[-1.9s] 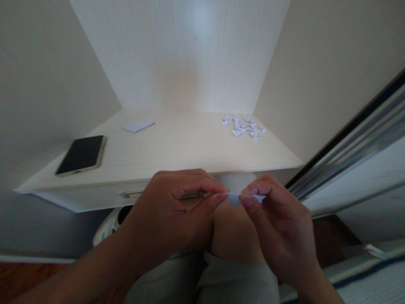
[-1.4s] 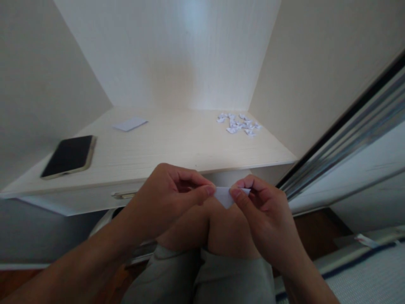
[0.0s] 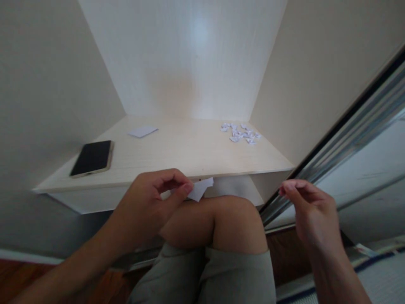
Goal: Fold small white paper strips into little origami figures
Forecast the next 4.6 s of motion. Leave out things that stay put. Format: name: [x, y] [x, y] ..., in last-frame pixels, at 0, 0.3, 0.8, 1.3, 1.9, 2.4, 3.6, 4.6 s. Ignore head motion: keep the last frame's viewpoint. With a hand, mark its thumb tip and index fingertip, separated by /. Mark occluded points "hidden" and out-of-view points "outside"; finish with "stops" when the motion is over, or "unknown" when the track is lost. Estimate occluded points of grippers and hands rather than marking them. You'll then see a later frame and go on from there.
small folded white paper: [199, 189] [216, 215] [211, 280] [215, 237] [208, 198] [212, 185] [216, 193] [215, 195]
left hand: [196, 187]/[193, 197] [211, 209]/[208, 222] [214, 265]/[210, 278] [212, 232]/[212, 234] [211, 196]/[207, 204] [214, 188]/[208, 187] [214, 193]/[211, 196] [214, 196]/[212, 201]
right hand: [275, 185]/[276, 188] [230, 207]/[226, 205] [222, 264]/[217, 276] [221, 256]/[214, 257] [210, 208]/[207, 213] [213, 198]/[210, 203] [212, 202]/[206, 212] [211, 204]/[206, 214]

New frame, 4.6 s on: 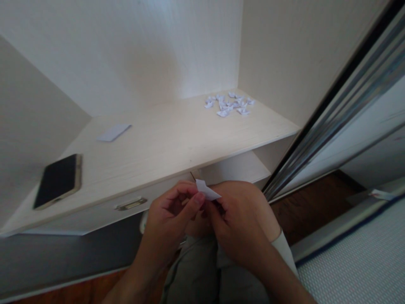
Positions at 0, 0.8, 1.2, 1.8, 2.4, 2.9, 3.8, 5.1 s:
small folded white paper: [206, 191] [200, 194] [201, 199] [202, 199] [202, 206] [202, 207] [206, 216] [204, 216]
left hand: [203, 194]/[203, 201] [202, 194]/[205, 200] [202, 198]/[210, 196] [205, 199]/[214, 199] [205, 208]/[200, 212] [206, 209]/[201, 206] [210, 216]/[210, 221] [204, 218]/[207, 216]
right hand: [204, 202]/[201, 215] [192, 215]/[193, 206] [198, 215]/[194, 191] [197, 214]/[192, 196] [193, 233]/[195, 200] [190, 241]/[200, 211] [206, 222]/[210, 210] [206, 217]/[204, 210]

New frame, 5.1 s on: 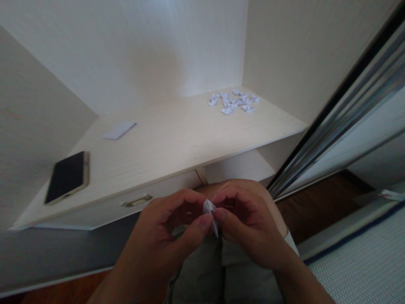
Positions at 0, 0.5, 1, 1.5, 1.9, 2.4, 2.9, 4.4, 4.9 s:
small folded white paper: [211, 214] [209, 217] [209, 222] [213, 221] [216, 223] [214, 221] [213, 218] [208, 238] [206, 238]
left hand: [211, 215]/[214, 213] [209, 209]/[213, 218] [211, 220]/[211, 224] [211, 222]/[217, 219] [209, 228]/[222, 216] [212, 227]/[220, 216] [205, 219]/[210, 215] [215, 227]/[207, 234] [213, 220]/[205, 232]
right hand: [212, 214]/[210, 208] [211, 214]/[208, 209] [208, 220]/[209, 213] [212, 217]/[213, 212] [215, 222]/[216, 208] [212, 227]/[218, 207] [206, 221]/[217, 212] [208, 225]/[213, 220] [207, 225]/[214, 217]

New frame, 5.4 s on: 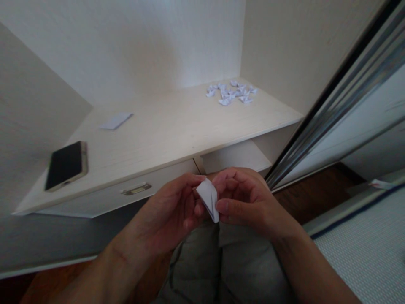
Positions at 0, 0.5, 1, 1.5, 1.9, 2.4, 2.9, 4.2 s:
small folded white paper: [208, 198] [217, 194] [223, 197] [219, 197] [216, 195] [216, 197] [217, 194] [220, 193]
left hand: [206, 181]/[208, 194] [211, 177]/[217, 181] [225, 199]/[217, 175] [224, 207]/[218, 176] [226, 203]/[220, 176] [229, 206]/[224, 180] [228, 201]/[221, 178] [231, 201]/[226, 176]
right hand: [214, 210]/[214, 191] [223, 205]/[220, 185] [229, 208]/[222, 184] [224, 216]/[221, 185] [220, 219]/[217, 186] [226, 220]/[219, 189] [232, 210]/[232, 186] [236, 209]/[231, 180]

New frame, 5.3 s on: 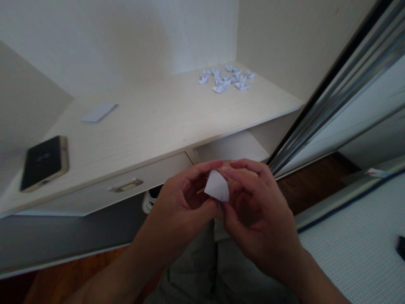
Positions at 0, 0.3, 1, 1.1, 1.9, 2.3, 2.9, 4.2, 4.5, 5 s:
small folded white paper: [217, 187] [219, 188] [216, 185] [216, 184] [217, 184] [220, 188] [224, 189] [225, 218] [225, 205] [224, 199]
left hand: [226, 200]/[228, 165] [230, 203]/[234, 168] [231, 195]/[231, 164] [232, 194]/[231, 164] [230, 195]/[224, 164] [232, 188]/[229, 175] [223, 187]/[222, 167] unknown
right hand: [229, 206]/[222, 173] [229, 207]/[228, 171] [227, 211]/[225, 207] [224, 211]/[221, 208] [227, 208]/[227, 202] [230, 205]/[232, 208] [236, 199]/[244, 189] [228, 245]/[233, 214] [226, 224]/[234, 198] [226, 209]/[230, 199]

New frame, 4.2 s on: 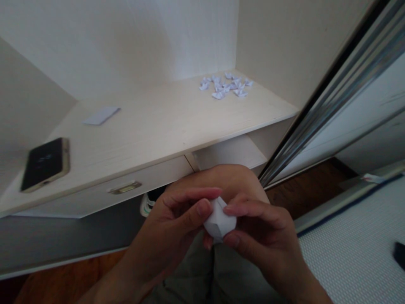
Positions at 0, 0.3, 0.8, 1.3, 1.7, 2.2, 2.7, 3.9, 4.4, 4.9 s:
small folded white paper: [220, 219] [221, 206] [220, 201] [218, 194] [220, 198] [224, 198] [219, 205] [212, 229] [214, 217] [211, 216]
right hand: [222, 244]/[227, 213] [221, 226]/[229, 200] [222, 211]/[226, 201] [225, 205]/[227, 198] [225, 198]/[221, 195] [226, 196]/[222, 199] [219, 206]/[216, 207] [217, 225]/[210, 221] [227, 204]/[219, 222] [223, 219]/[220, 238]

